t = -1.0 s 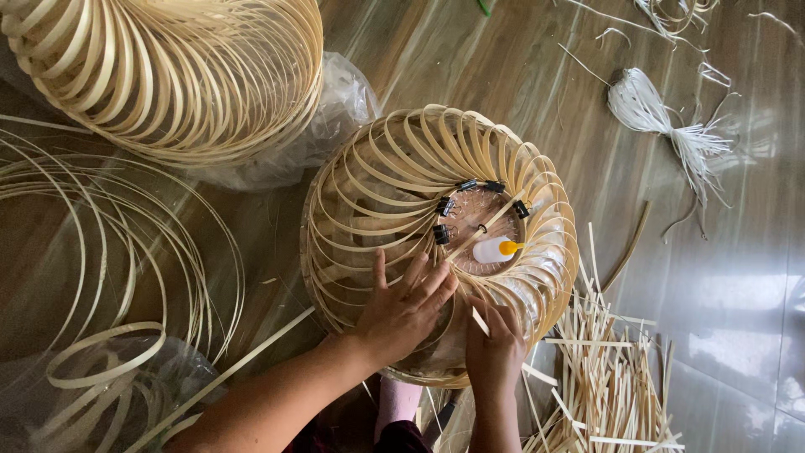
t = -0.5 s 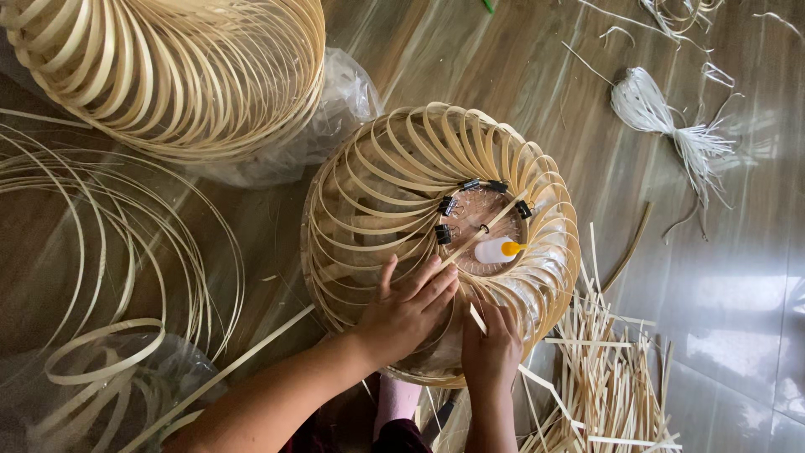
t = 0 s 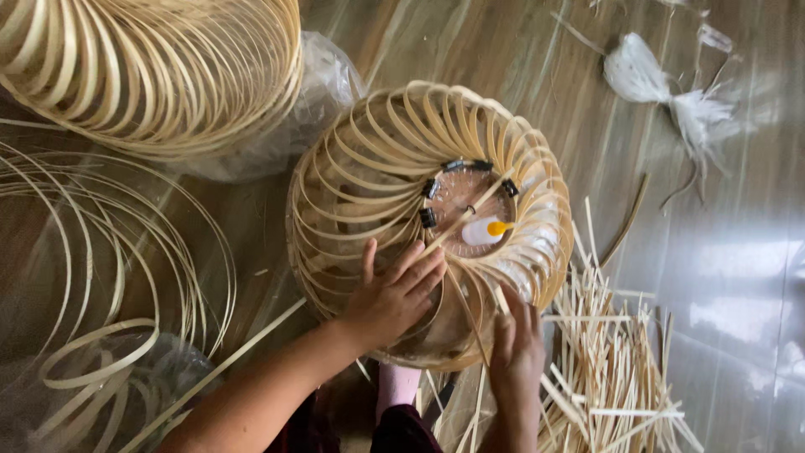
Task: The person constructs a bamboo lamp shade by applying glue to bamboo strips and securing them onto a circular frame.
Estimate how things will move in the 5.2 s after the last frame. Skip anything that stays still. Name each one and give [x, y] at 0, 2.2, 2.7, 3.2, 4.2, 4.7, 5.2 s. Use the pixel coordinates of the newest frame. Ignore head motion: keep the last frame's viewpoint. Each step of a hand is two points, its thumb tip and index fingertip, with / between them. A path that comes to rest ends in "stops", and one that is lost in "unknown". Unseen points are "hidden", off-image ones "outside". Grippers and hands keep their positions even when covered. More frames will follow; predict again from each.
spiral bamboo lamp shade on round frame: [430, 224] hidden hidden [449, 259] [443, 218] stops
right hand: [504, 312]/[511, 288] [371, 332]/[361, 317] [386, 346]/[375, 330] [400, 358]/[395, 339] [480, 293]/[486, 290] [478, 293]/[482, 287] [489, 290]/[485, 279]

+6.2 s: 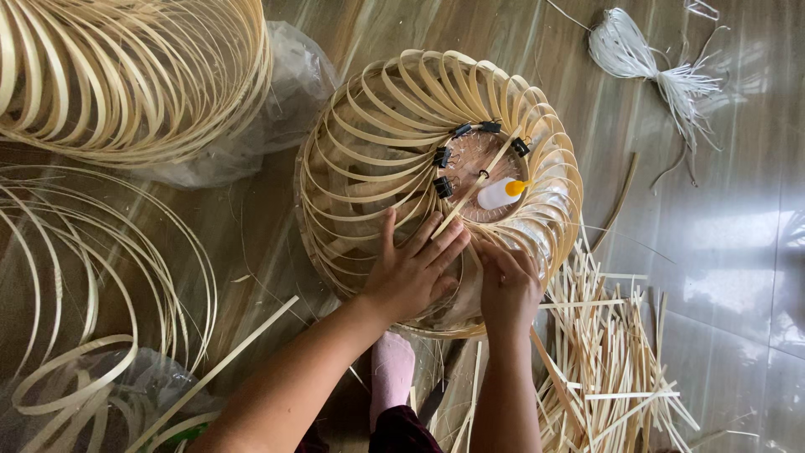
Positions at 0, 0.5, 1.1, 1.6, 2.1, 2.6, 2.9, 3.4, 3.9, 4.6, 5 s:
white glue bottle with yellow nozzle: [499, 193] [499, 193] [499, 193] [499, 193] [499, 193] [499, 193] [499, 193] [499, 193] [488, 195] [511, 236] [499, 256]
black binder clip: [519, 147] [519, 147] [519, 147] [519, 147] [522, 151] [512, 130] [523, 131] [530, 186] [522, 193] [510, 202] [510, 202]
spiral bamboo lamp shade on round frame: [439, 194] [438, 193] [435, 200] [435, 200] [439, 206] [439, 201] [437, 205] [437, 201] [436, 207] stops
right hand: [490, 253]/[487, 243] [484, 247]/[487, 242] [443, 229]/[451, 228] [532, 222]/[534, 218] [520, 159]/[526, 149] [517, 130]/[522, 129] [529, 130]/[535, 131] [534, 186]/[543, 173] [482, 212]/[505, 197] [506, 247]/[519, 226] [489, 258]/[506, 244]

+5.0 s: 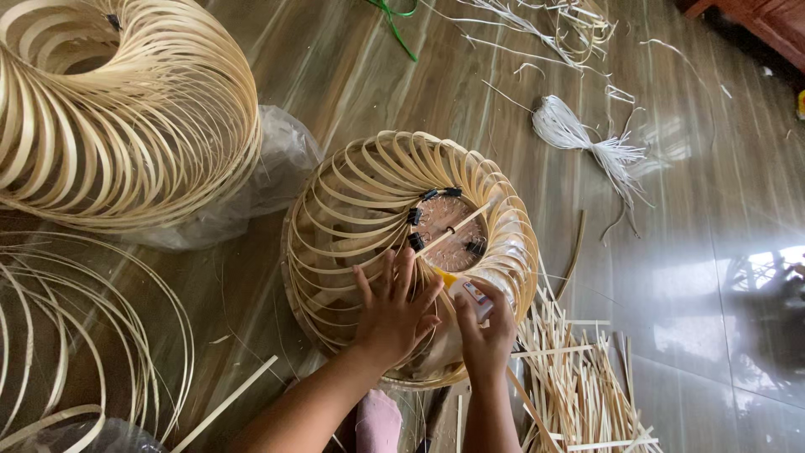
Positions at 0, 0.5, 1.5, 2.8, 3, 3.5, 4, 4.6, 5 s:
white glue bottle with yellow nozzle: [468, 294] [464, 288] [468, 295] [444, 208] stops
black binder clip: [474, 247] [474, 247] [474, 247] [477, 244] [478, 244] [438, 254] [430, 261] [429, 261] hidden
right hand: [461, 298]/[475, 284] [456, 292]/[472, 279] [460, 293]/[478, 284] [449, 223]/[471, 204] [470, 245]/[482, 232] [440, 261]/[444, 254] [435, 255]/[435, 251] [437, 251]/[440, 247] [462, 287]/[462, 287]

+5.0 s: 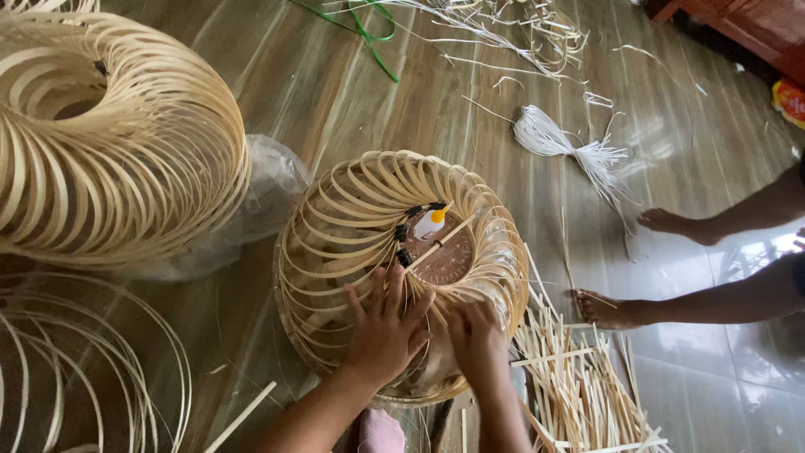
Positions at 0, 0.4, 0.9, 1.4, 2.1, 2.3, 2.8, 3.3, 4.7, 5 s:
black binder clip: hidden hidden hidden [470, 334] [449, 268] [429, 272] [418, 275] [407, 278] [452, 278] [452, 278]
spiral bamboo lamp shade on round frame: [401, 277] [404, 279] [405, 277] [404, 280] [403, 279] [402, 276] [399, 276] [396, 274] [401, 260] [412, 262]
right hand: [453, 304]/[453, 304] [444, 316]/[447, 318] [439, 314]/[441, 319] [453, 315]/[456, 308] [446, 275]/[448, 259] [427, 279]/[432, 260] [431, 272]/[433, 266] [420, 266]/[422, 264] [549, 441]/[559, 428] outside/[573, 452]

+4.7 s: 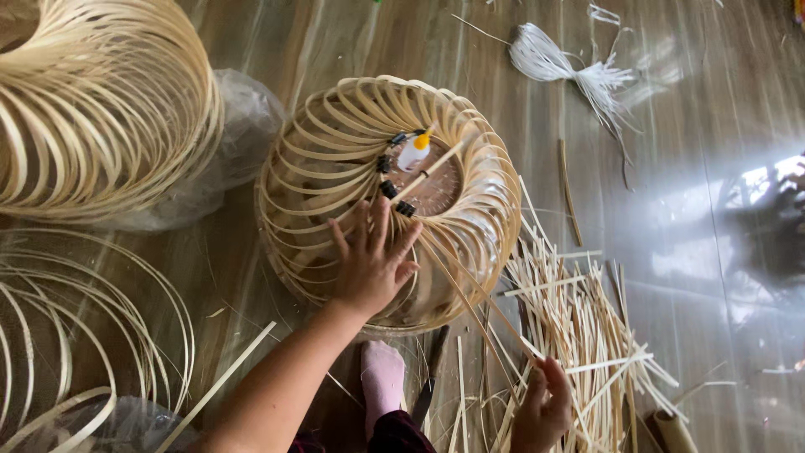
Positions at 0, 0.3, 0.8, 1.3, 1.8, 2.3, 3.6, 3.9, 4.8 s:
wooden-handled knife: [428, 384] [428, 384] [428, 384] [428, 384] [453, 368] [451, 356] [458, 401] [448, 383] [442, 375]
spiral bamboo lamp shade on round frame: [387, 204] [398, 206] [404, 204] [409, 205] [428, 199] [428, 199] [428, 199] [427, 198] [418, 199]
left hand: [419, 263]/[417, 222] [420, 266]/[418, 220] [423, 264]/[421, 218] [419, 270]/[413, 218] [454, 369]/[462, 311] [447, 374]/[460, 328] [350, 328]/[340, 310] [348, 330]/[341, 310] [340, 323]/[340, 305]
right hand: [539, 372]/[549, 360] [572, 397]/[564, 383] [476, 360]/[469, 352] [433, 389]/[435, 382] [433, 378]/[454, 377] [438, 373]/[450, 369] [417, 384]/[429, 367] [415, 369]/[426, 353] [411, 360]/[420, 348]

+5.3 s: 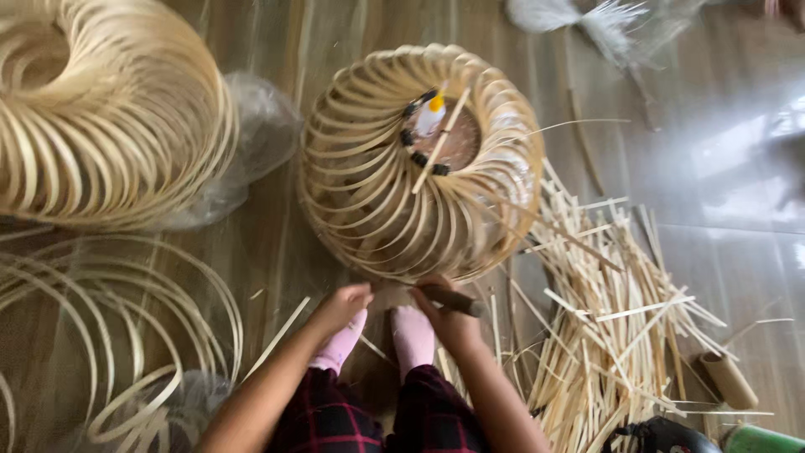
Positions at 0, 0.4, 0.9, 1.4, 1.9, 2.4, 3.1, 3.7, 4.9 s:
wooden-handled knife: [447, 298] [417, 314] [386, 263] [375, 248] [423, 288] [487, 292] [507, 303] [500, 312] [448, 311]
spiral bamboo lamp shade on round frame: [421, 164] [421, 164] [421, 164] [415, 145] [425, 147] [425, 147] [424, 156] [421, 151] [414, 147]
left hand: [373, 300]/[364, 275] [446, 314]/[456, 304] [411, 239]/[420, 231] [399, 223]/[405, 215] [451, 273]/[463, 267] [423, 271]/[424, 253] [374, 295]/[393, 273] [378, 297]/[392, 271] [462, 328]/[478, 301]
right hand: [411, 293]/[420, 285] [435, 294]/[433, 270] [435, 300]/[437, 297] [428, 278]/[435, 278] [425, 283]/[429, 272] [456, 282]/[452, 278] [477, 294]/[475, 289] [472, 297]/[474, 289] [424, 303]/[429, 278]

